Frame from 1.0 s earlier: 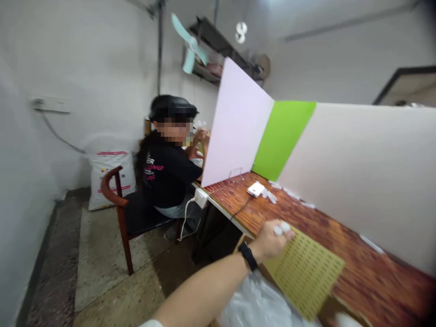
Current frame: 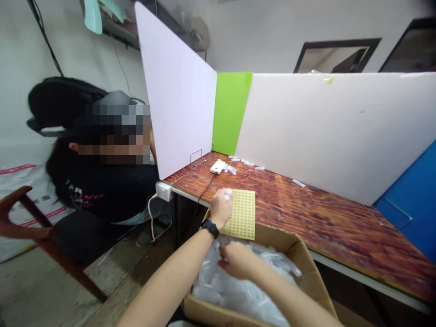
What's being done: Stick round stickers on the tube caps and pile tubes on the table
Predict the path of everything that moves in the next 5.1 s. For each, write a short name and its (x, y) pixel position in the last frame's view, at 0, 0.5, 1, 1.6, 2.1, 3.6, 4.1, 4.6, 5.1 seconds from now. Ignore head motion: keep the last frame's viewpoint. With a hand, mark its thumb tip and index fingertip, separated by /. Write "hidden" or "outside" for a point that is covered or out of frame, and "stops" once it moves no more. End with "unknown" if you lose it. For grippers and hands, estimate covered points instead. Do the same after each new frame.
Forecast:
yellow sticker sheet: (238, 214) (250, 214) (256, 234) (259, 239) (254, 237) (253, 236) (253, 237) (254, 229) (252, 229)
small bunch of translucent tubes: (228, 194) (230, 196) (243, 202) (246, 203) (248, 207) (252, 213) (252, 214) (238, 197) (240, 199)
left hand: (231, 191)/(231, 196) (239, 201)/(239, 199) (252, 206)/(249, 189) (253, 205)/(243, 184) (252, 209)/(249, 186) (255, 214)/(259, 192) (253, 216)/(259, 192) (248, 203)/(244, 190) (250, 206)/(248, 194)
right hand: (221, 258)/(223, 261) (246, 216)/(241, 217) (256, 205)/(252, 203) (255, 206)/(252, 204) (256, 206)/(256, 206) (260, 208)/(262, 211) (261, 210)/(258, 209) (256, 207)/(252, 204) (256, 207)/(252, 209)

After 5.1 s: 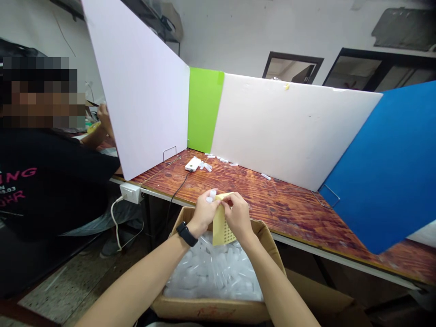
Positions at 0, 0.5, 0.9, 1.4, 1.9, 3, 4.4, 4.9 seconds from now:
yellow sticker sheet: (222, 223) (222, 223) (225, 232) (219, 254) (215, 252) (213, 258) (220, 217) (218, 251)
small bunch of translucent tubes: (211, 195) (212, 196) (218, 199) (223, 214) (222, 214) (241, 229) hidden hidden
left hand: (220, 201)/(219, 190) (219, 201)/(219, 190) (221, 202)/(219, 185) (225, 216)/(226, 187) (221, 218)/(227, 190) (214, 226)/(224, 213) (209, 197)/(214, 195) (232, 223)/(236, 212)
right hand: (226, 202)/(223, 203) (227, 202)/(223, 205) (231, 199)/(230, 201) (226, 212)/(227, 215) (225, 214)/(225, 214) (242, 214)/(241, 215) (242, 262)/(240, 255) (246, 237)/(245, 237)

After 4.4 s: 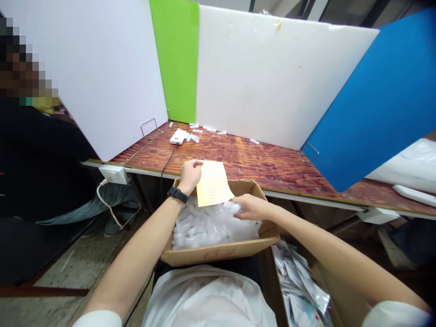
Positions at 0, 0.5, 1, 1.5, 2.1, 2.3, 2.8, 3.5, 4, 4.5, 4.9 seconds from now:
yellow sticker sheet: (213, 183) (215, 211) (225, 223) (225, 223) (225, 223) (225, 223) (225, 223) (225, 223) (225, 223) (225, 223) (223, 220)
bunch of translucent capped tubes: hidden (246, 188) (235, 176) (233, 179) (207, 171) (204, 164) (225, 185) (229, 184) (221, 170) (233, 182) (223, 177)
left hand: (199, 166)/(204, 164) (225, 186)/(227, 176) (233, 171)/(236, 176) (235, 174)/(232, 180) (211, 156)/(210, 165) (217, 168)/(215, 165) (231, 198)/(232, 198) (245, 189)/(242, 187) (234, 175)/(229, 174) (235, 188)/(235, 185) (226, 183)/(227, 180)
right hand: (236, 216)/(234, 211) (239, 195)/(237, 196) (225, 184)/(228, 180) (228, 182)/(230, 183) (229, 183)/(230, 189) (227, 192)/(229, 195) (231, 190)/(229, 189) (267, 171)/(261, 170) (235, 184)/(235, 179) (239, 183)/(228, 179) (233, 200)/(236, 199)

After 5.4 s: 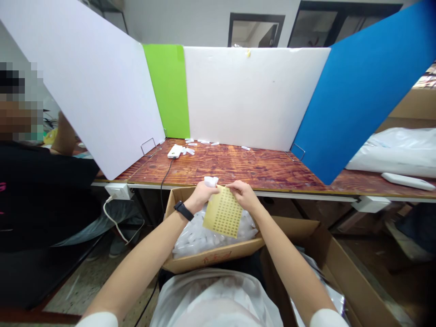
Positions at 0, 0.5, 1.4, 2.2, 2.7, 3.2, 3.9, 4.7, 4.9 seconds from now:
yellow sticker sheet: (223, 213) (225, 204) (220, 202) (215, 204) (217, 202) (218, 197) (181, 195) (213, 191) (212, 197)
bunch of translucent capped tubes: (211, 183) (204, 178) (211, 178) (210, 179) (209, 177) (212, 183) (213, 186) (196, 174) (198, 176)
left hand: (220, 191)/(219, 188) (219, 183)/(214, 180) (222, 185)/(218, 182) (220, 186)/(216, 184) (217, 186)/(214, 184) (215, 187)/(213, 187) (213, 185)/(215, 186) (209, 180)/(206, 176) (211, 181)/(208, 177)
right hand: (231, 189)/(224, 189) (225, 185)/(222, 183) (225, 183)/(223, 182) (223, 186)/(225, 186) (227, 184)/(229, 185) (222, 179)/(223, 181) (219, 180)/(220, 179) (215, 180)/(211, 177) (215, 181)/(212, 181)

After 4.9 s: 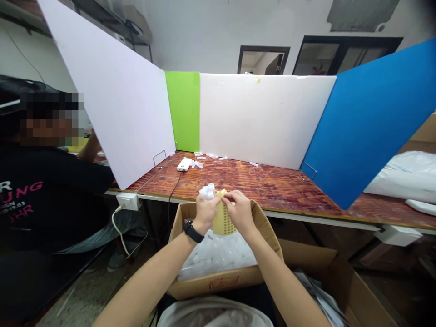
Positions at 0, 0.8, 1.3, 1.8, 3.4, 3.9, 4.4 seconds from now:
yellow sticker sheet: (223, 216) (223, 213) (222, 210) (211, 240) (223, 215) stops
bunch of translucent capped tubes: (208, 192) (213, 192) (220, 200) (224, 211) (208, 192) stops
left hand: (221, 198)/(218, 194) (223, 200)/(221, 196) (222, 201)/(222, 201) (224, 225)/(226, 220) (221, 198)/(217, 194) unknown
right hand: (225, 197)/(222, 198) (226, 200)/(228, 201) (230, 194)/(231, 196) (233, 207)/(234, 207) (225, 202)/(221, 200) (221, 203)/(222, 204) (221, 202)/(222, 205)

